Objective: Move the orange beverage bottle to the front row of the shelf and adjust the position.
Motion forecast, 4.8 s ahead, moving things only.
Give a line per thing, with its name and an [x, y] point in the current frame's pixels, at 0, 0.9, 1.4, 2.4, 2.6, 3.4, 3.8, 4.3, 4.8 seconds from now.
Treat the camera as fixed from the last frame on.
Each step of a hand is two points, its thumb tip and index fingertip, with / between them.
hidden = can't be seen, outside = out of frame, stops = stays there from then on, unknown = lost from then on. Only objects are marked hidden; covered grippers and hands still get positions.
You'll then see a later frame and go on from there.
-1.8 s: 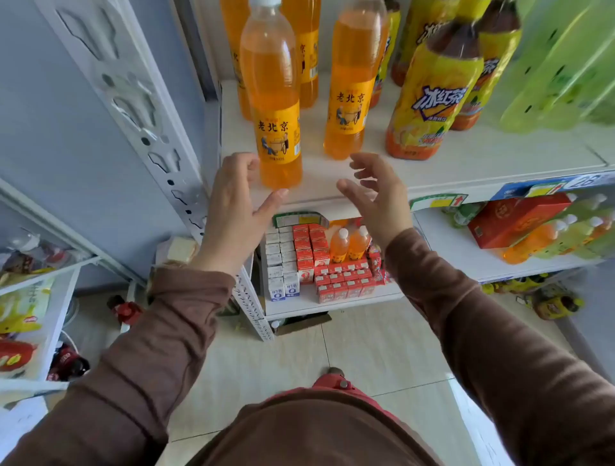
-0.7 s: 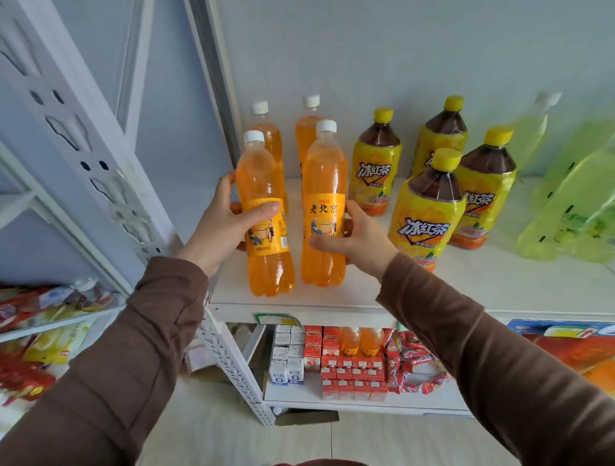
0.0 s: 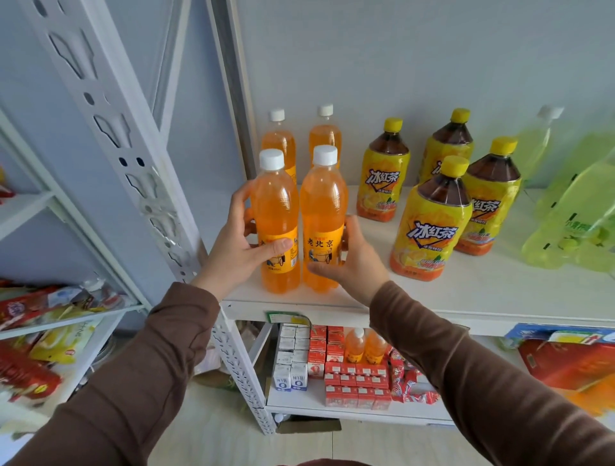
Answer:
orange soda bottle: [279, 146] [279, 146] [279, 146] [275, 157] [277, 157] [282, 163] [282, 162] [284, 152] [284, 152]
orange soda bottle: [325, 139] [325, 139] [325, 139] [326, 158] [324, 154] [313, 160] [313, 162] stops
left hand: [290, 240]/[258, 183] [232, 143]/[246, 107] [293, 157]/[281, 142] [287, 112]/[280, 119] [289, 118]/[278, 116] [291, 151]/[277, 130] [290, 153]/[277, 132] [275, 149]/[251, 117] [279, 128]/[270, 87]
right hand: [305, 265]/[330, 223] [363, 201]/[357, 173] [329, 178]/[353, 153] [323, 132]/[322, 139] [319, 135]/[319, 136] [303, 161]/[318, 143] [301, 162]/[319, 144] [322, 155]/[338, 126] [375, 149]/[386, 110]

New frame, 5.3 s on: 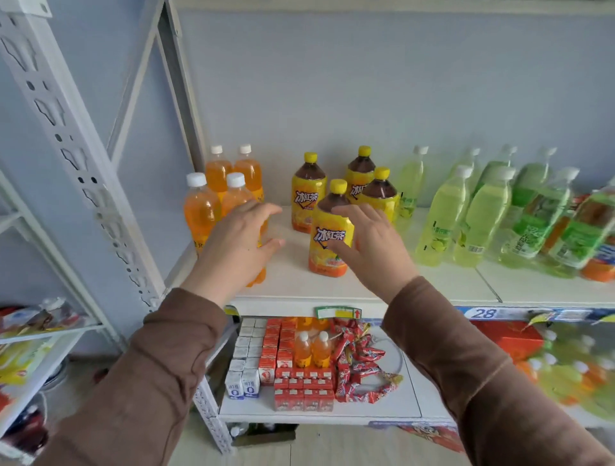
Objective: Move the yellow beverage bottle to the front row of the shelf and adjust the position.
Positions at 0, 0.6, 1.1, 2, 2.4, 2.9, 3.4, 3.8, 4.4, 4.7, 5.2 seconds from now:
yellow iced tea bottle: [332, 233] [332, 233] [332, 233] [332, 233] [333, 226] [323, 226] [316, 232] stops
yellow iced tea bottle: [380, 197] [380, 197] [380, 197] [380, 197] [376, 210] [371, 214] [372, 229] [363, 235] stops
left hand: [283, 237]/[280, 208] [324, 314]/[314, 287] [323, 310]/[312, 290] [328, 242]/[302, 212] [339, 232]/[332, 193] [334, 208]/[325, 195] [327, 214]/[316, 199] [322, 237]/[310, 205] [299, 244]/[310, 200] [306, 181]/[310, 160] [304, 188]/[296, 162]
right hand: [332, 240]/[335, 211] [354, 319]/[361, 287] [358, 313]/[363, 292] [374, 252]/[395, 223] [363, 232]/[389, 208] [363, 224]/[374, 215] [369, 242]/[371, 227] [359, 262]/[365, 231] [383, 273]/[370, 234] [385, 208]/[380, 188] [366, 190]/[379, 174]

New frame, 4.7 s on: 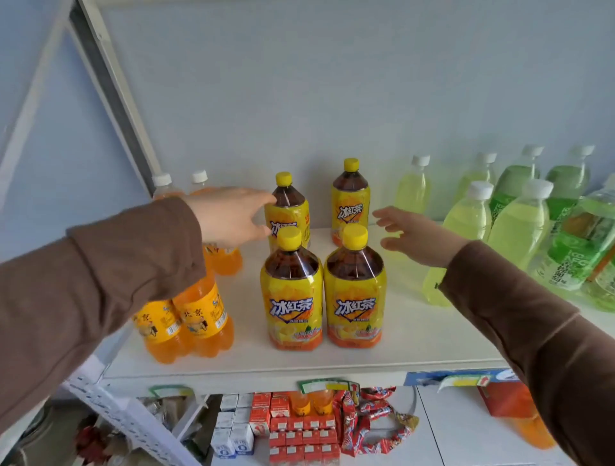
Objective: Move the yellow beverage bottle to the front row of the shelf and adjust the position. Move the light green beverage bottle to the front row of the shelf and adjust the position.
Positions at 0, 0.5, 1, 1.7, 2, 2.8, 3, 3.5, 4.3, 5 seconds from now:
yellow iced tea bottle: [287, 211] [287, 211] [292, 219] [288, 206] [289, 215] [291, 219] [300, 213] stops
yellow iced tea bottle: [351, 200] [351, 200] [346, 204] [345, 208] [337, 215] [330, 220] stops
left hand: [273, 223]/[279, 191] [279, 221]/[269, 186] [289, 232]/[295, 208] [295, 186]/[289, 197] [293, 214]/[298, 200] [301, 230]/[295, 218] [280, 225]/[259, 215] [337, 213]/[329, 181] [489, 389]/[457, 334] [443, 380]/[430, 348]
right hand: [383, 243]/[374, 215] [358, 215]/[373, 193] [336, 219]/[357, 200] [342, 196]/[339, 205] [333, 220]/[342, 207] [328, 238]/[340, 212] [341, 236]/[356, 213] [390, 225]/[394, 196] [522, 377]/[506, 333] [486, 380]/[485, 349]

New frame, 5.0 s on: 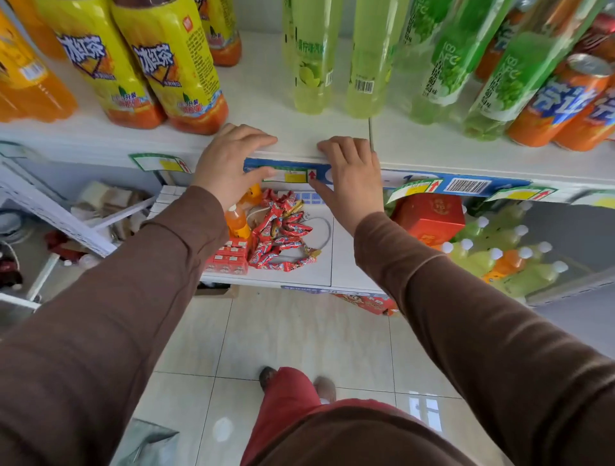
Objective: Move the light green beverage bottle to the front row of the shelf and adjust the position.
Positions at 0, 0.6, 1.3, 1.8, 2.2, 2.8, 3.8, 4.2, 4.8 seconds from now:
light green lime soda bottle: [314, 48] [314, 48] [315, 12] [317, 13] [319, 10] [314, 8] [289, 19] [288, 27] [285, 34]
light green lime soda bottle: [373, 53] [373, 53] [381, 17] [379, 17] [379, 15] [378, 18] [357, 30] [344, 40] [344, 40]
left hand: [272, 171]/[271, 143] [277, 166]/[274, 138] [330, 25]/outside [332, 25]/outside [338, 17]/outside [337, 8]/outside [304, 22]/outside [302, 41]/outside [259, 52]/outside
right hand: [314, 177]/[325, 151] [327, 170]/[329, 136] [355, 76]/[401, 28] [342, 69]/[391, 35] [346, 68]/[384, 39] [344, 68]/[386, 43] [343, 97]/[342, 51] [340, 102]/[333, 58] [363, 103]/[339, 36]

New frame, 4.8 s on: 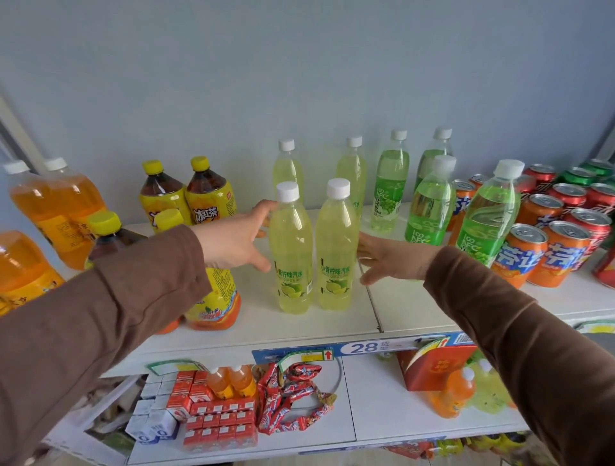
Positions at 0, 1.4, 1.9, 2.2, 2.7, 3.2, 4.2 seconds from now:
light green lime soda bottle: [286, 170] [290, 176] [288, 174] [290, 178] [289, 185] [288, 184] [322, 172]
light green lime soda bottle: [353, 173] [338, 161] [331, 163] [321, 168] [318, 177] [321, 178] hidden
left hand: [272, 270]/[284, 209] [300, 166]/[297, 156] [297, 162]/[295, 152] [298, 179]/[294, 149] [297, 190]/[293, 157] [291, 208]/[279, 199] [366, 189]/[363, 157]
right hand: [363, 286]/[331, 239] [330, 160]/[346, 161] [322, 162]/[333, 162] [312, 184]/[327, 168] [311, 193]/[325, 174] [317, 201]/[333, 173] [432, 215]/[433, 182]

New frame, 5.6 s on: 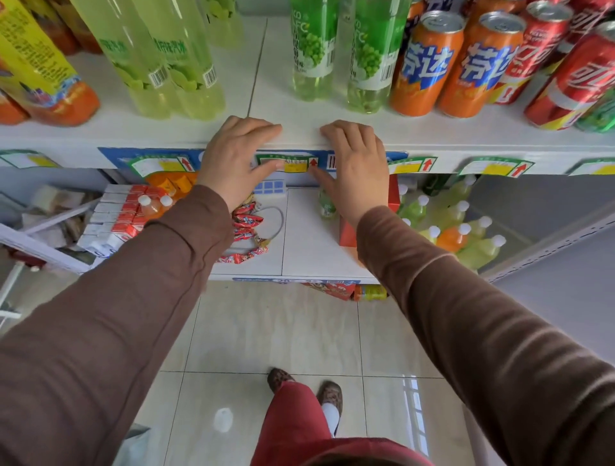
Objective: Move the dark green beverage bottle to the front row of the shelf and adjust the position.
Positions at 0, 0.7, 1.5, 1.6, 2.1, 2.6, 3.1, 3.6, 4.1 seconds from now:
dark green grape soda bottle: [313, 40] [313, 40] outside outside [289, 20] [278, 6] [260, 8] [262, 17] [262, 17]
dark green grape soda bottle: [377, 50] [377, 50] [380, 6] [374, 2] outside [351, 20] [323, 24] stops
left hand: [280, 163]/[273, 131] [277, 147]/[280, 113] outside outside outside outside outside outside outside
right hand: [314, 165]/[328, 132] [342, 137]/[351, 96] [345, 15]/outside [339, 15]/outside outside [336, 33]/outside [309, 45]/outside [359, 40]/outside outside

